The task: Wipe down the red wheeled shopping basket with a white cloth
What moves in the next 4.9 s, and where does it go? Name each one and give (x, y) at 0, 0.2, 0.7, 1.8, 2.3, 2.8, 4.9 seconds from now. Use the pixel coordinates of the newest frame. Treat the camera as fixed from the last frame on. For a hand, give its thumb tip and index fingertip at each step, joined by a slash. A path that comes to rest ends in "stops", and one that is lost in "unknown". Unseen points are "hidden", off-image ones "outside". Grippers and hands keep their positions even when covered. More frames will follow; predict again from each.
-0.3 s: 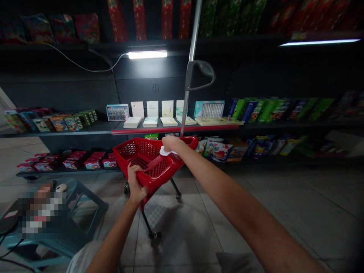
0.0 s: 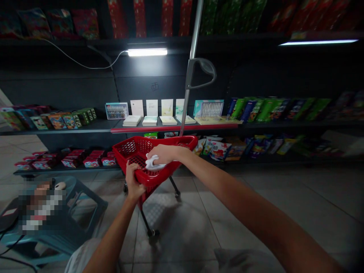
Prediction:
red wheeled shopping basket: (151, 164) (152, 163) (152, 162) (142, 170) (141, 170) (140, 169) (148, 169)
white cloth: (154, 162) (166, 150) (181, 143) (210, 104) (175, 118) (175, 140) (162, 165)
left hand: (146, 177)/(141, 170) (146, 178)/(142, 169) (144, 177)/(138, 170) (116, 179)/(110, 167) unknown
right hand: (155, 162)/(152, 163) (168, 149)/(161, 148) (186, 145)/(181, 139) (212, 107)/(214, 98) (170, 115)/(169, 123) (172, 138)/(171, 137) (161, 164)/(158, 159)

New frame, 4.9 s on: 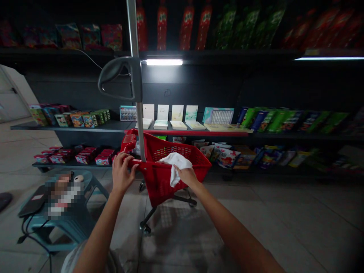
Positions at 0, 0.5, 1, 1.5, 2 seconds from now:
white cloth: (176, 165) (210, 165) (167, 166) (153, 161) (149, 188)
right hand: (175, 164)/(172, 160) (212, 164)/(212, 166) (165, 172)/(162, 162) (154, 175)/(148, 166) (152, 197)/(147, 197)

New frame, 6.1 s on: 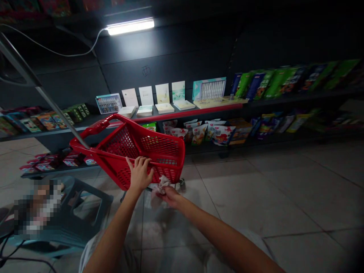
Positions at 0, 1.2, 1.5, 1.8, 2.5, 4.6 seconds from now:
red wheeled shopping basket: (136, 155) (143, 164) (141, 166) (142, 165) stops
white cloth: (162, 187) (197, 159) (182, 167) (190, 173) (168, 194) hidden
left hand: (153, 168)/(153, 160) (142, 175)/(141, 183) (134, 176)/(136, 179) (129, 172)/(133, 175) (132, 165)/(134, 168) (130, 169)/(114, 162)
right hand: (160, 184)/(159, 181) (196, 158)/(198, 152) (183, 164)/(182, 157) (183, 171)/(181, 163) (168, 196)/(168, 190) unknown

